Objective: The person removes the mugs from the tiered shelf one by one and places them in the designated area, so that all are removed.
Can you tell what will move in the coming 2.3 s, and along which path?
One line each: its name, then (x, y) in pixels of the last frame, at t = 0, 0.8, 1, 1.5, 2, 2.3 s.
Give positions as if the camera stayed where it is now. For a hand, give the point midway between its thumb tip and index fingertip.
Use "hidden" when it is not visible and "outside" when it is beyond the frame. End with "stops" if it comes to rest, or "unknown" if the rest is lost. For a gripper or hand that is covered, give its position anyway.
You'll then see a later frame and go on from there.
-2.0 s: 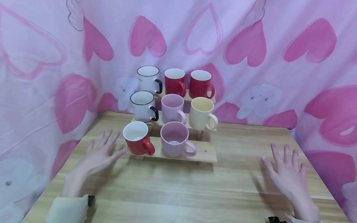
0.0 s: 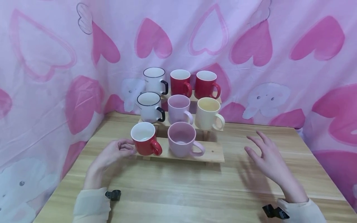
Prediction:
right hand: (248, 143) (235, 109) (233, 101) (222, 82) (215, 85) (215, 87)

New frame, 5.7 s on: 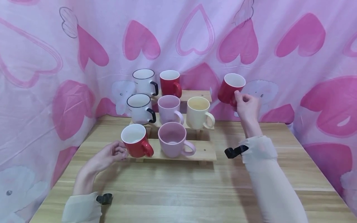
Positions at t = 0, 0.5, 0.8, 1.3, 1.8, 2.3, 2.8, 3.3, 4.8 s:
red mug with white interior: (231, 89) (228, 98) (226, 103) (225, 112) (223, 116) (223, 118) stops
right hand: (236, 94) (232, 103) (230, 108) (227, 118) (225, 123) (224, 125) (223, 127) (222, 128) (226, 114)

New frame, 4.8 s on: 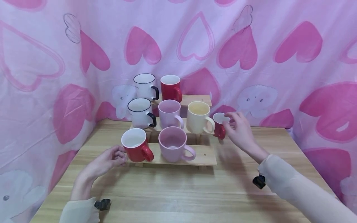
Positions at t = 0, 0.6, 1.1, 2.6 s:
right hand: (226, 118) (217, 111) (200, 93) (175, 92)

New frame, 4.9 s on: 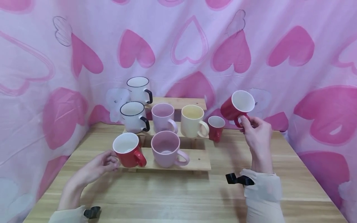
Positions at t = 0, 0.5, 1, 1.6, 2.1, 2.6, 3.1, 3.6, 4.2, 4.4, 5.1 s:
red mug with white interior: hidden (243, 117) (239, 124) (235, 129) (232, 131) stops

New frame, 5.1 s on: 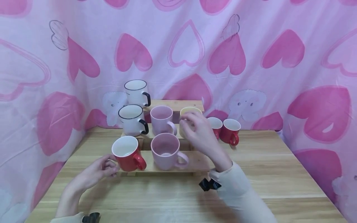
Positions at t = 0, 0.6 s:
right hand: (180, 121) (155, 98)

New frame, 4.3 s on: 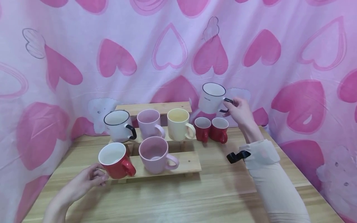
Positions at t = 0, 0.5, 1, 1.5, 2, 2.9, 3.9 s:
white mug with black rim and handle: (212, 98) (228, 109) (240, 114) (240, 122) (236, 126) stops
right hand: (225, 104) (241, 115) (251, 123) (248, 130) (243, 133) (239, 136) (233, 130)

